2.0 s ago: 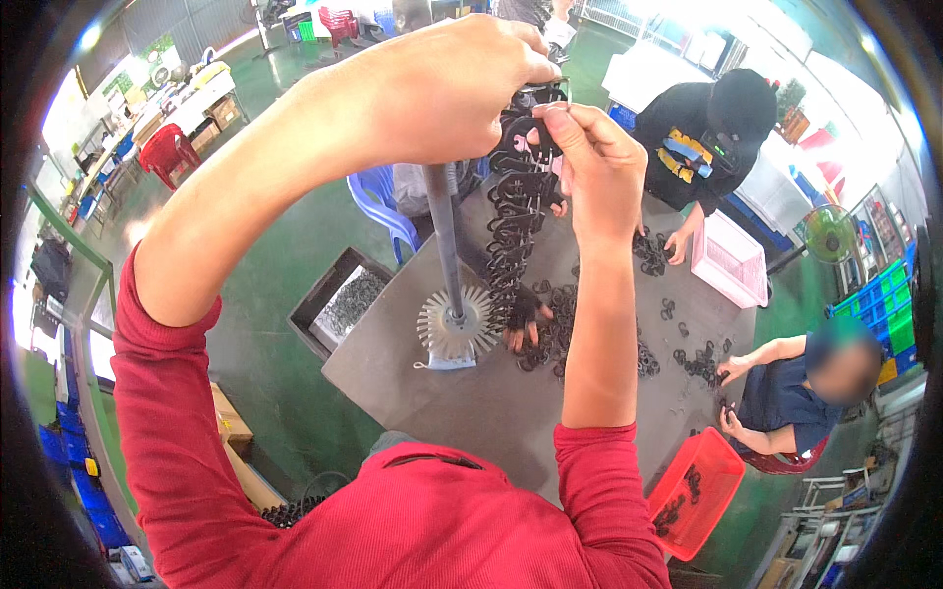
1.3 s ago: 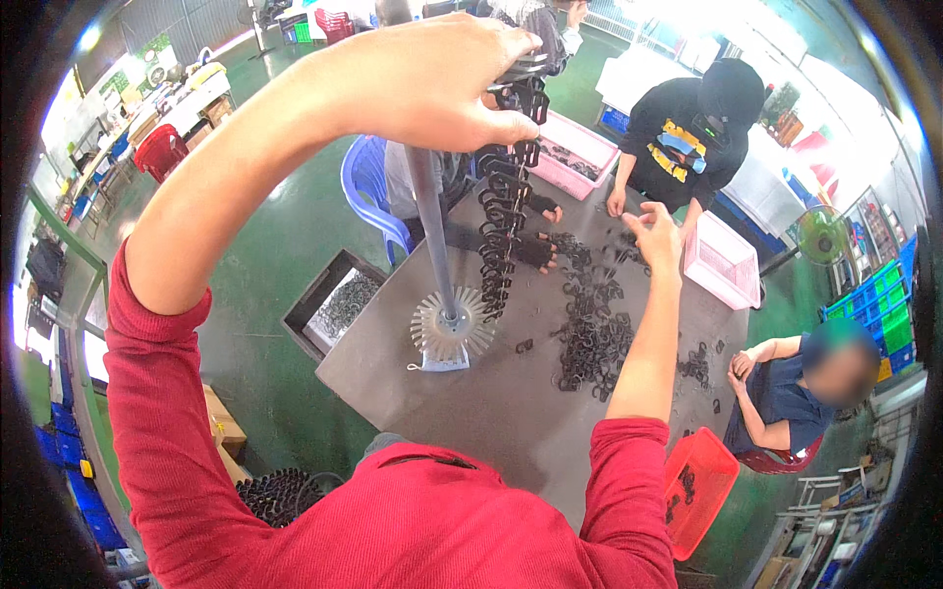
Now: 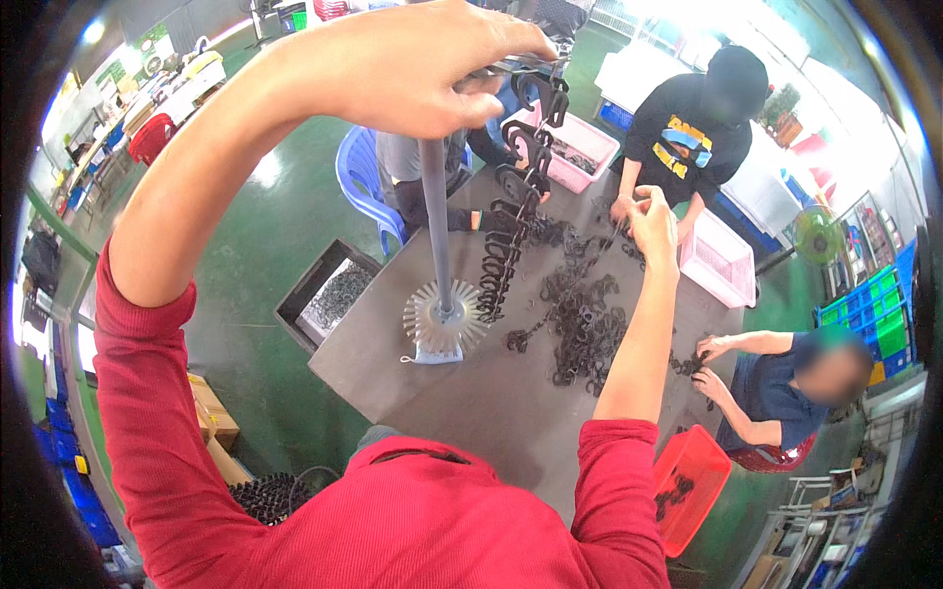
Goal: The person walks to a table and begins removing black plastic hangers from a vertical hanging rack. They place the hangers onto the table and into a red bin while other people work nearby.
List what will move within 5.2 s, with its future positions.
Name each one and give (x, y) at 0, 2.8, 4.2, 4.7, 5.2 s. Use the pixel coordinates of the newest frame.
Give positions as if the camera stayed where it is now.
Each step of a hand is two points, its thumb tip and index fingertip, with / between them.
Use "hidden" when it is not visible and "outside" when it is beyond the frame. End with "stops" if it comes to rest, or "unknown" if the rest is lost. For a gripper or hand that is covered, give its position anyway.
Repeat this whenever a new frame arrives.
metal rack pole with spoked discs: (436, 199) (411, 248) (177, 145) (145, 159) (108, 225)
left hand: (498, 98)/(530, 57) (449, 129)/(469, 77) unknown
right hand: (624, 198)/(638, 195) (520, 265)/(529, 232) (179, 133)/(186, 139) (159, 192)/(166, 182) (219, 230)/(223, 225)

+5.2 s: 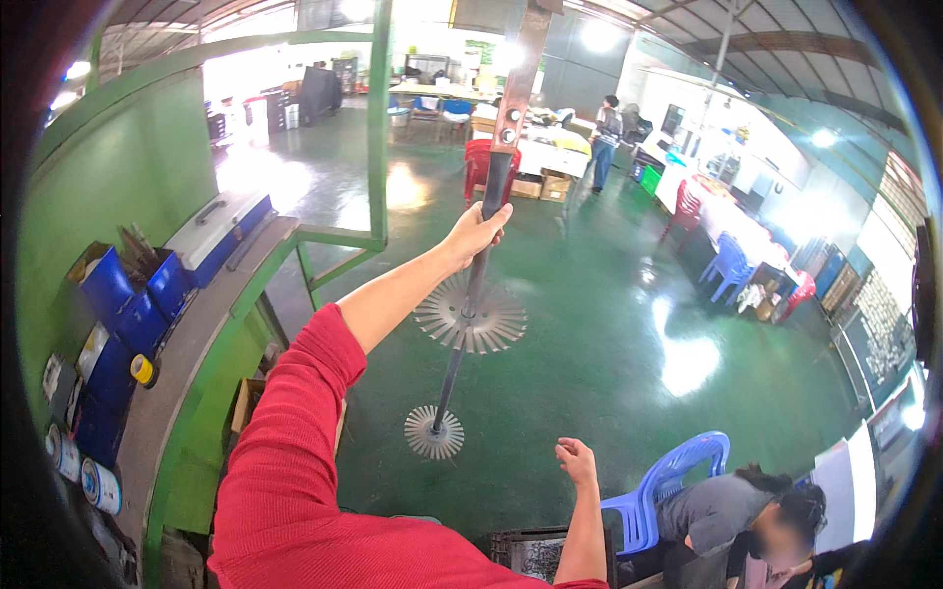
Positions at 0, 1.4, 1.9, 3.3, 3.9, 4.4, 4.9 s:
metal rack pole with spoked discs: (469, 309) (370, 287) (379, 296) hidden hidden hidden hidden
left hand: (512, 208)/(501, 217) (356, 177)/(370, 183) (364, 191)/(369, 192) outside outside outside/(639, 588) outside
right hand: (557, 447)/(560, 440) (560, 466)/(563, 458) (562, 467)/(565, 461) unknown

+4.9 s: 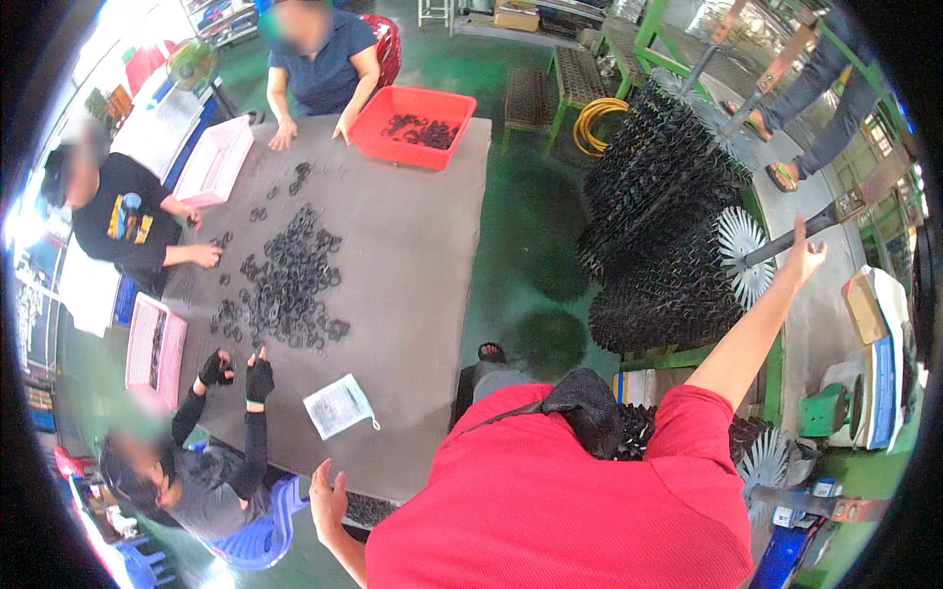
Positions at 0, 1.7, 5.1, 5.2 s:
metal rack loaded with black hangers: (678, 292) (641, 280) hidden hidden
left hand: (341, 476)/(329, 462) (379, 380)/(371, 370) unknown
right hand: (801, 218)/(812, 233) (733, 189)/(733, 180) unknown

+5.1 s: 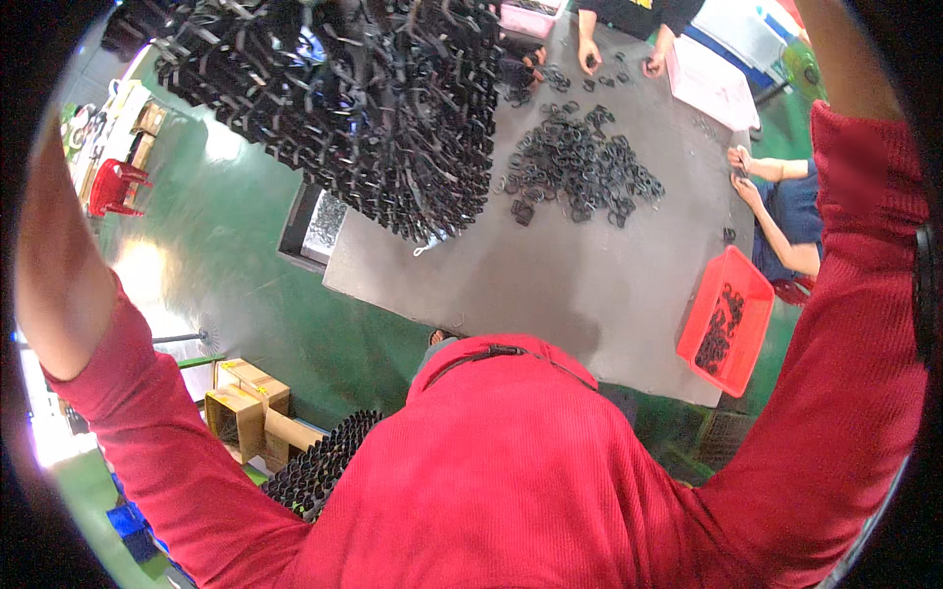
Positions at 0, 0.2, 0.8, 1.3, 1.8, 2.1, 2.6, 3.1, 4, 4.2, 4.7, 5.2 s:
metal rack loaded with black hangers: hidden hidden hidden (350, 25) outside outside outside outside outside outside outside outside
string of black plastic hangers: hidden hidden hidden hidden hidden hidden hidden outside (616, 62) (629, 83) hidden hidden

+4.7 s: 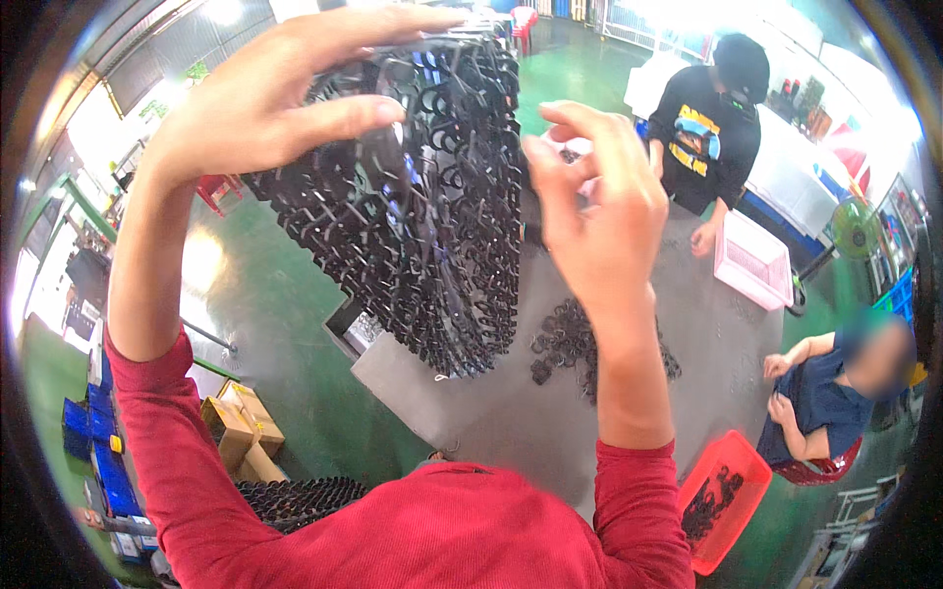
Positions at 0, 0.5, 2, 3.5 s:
metal rack loaded with black hangers: (413, 206) (392, 226) (395, 195) (447, 211)
left hand: (405, 117)/(449, 17) (444, 84)/(475, 33) (399, 92)/(475, 24) (373, 60)/(426, 6)
right hand: (532, 147)/(551, 125) (468, 89)/(489, 94) (600, 155)/(621, 142) (653, 235)/(671, 228)

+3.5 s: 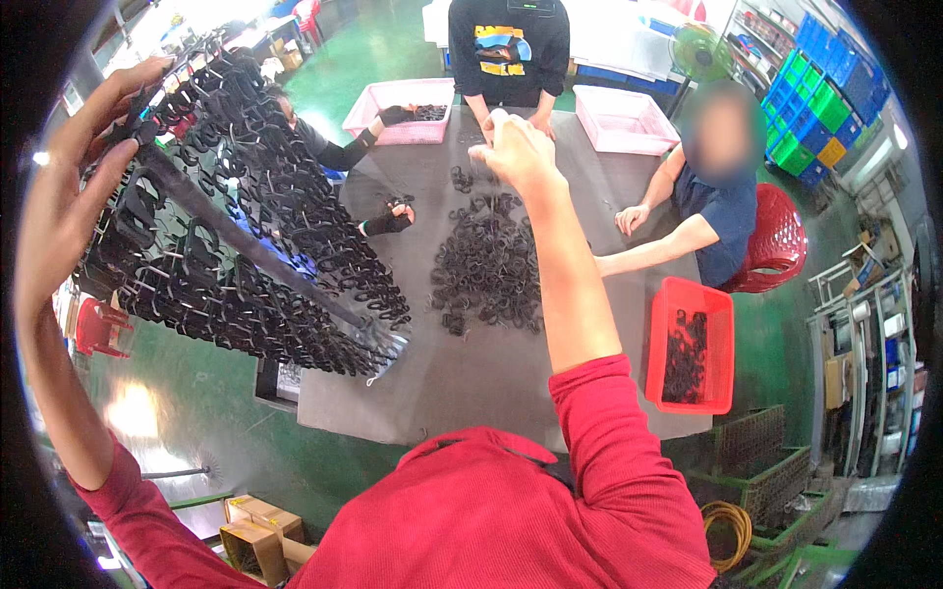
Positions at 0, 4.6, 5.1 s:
metal rack loaded with black hangers: (243, 236) hidden (183, 248)
right hand: (476, 143)/(492, 128) (477, 296)/(473, 271) (266, 87)/(271, 55)

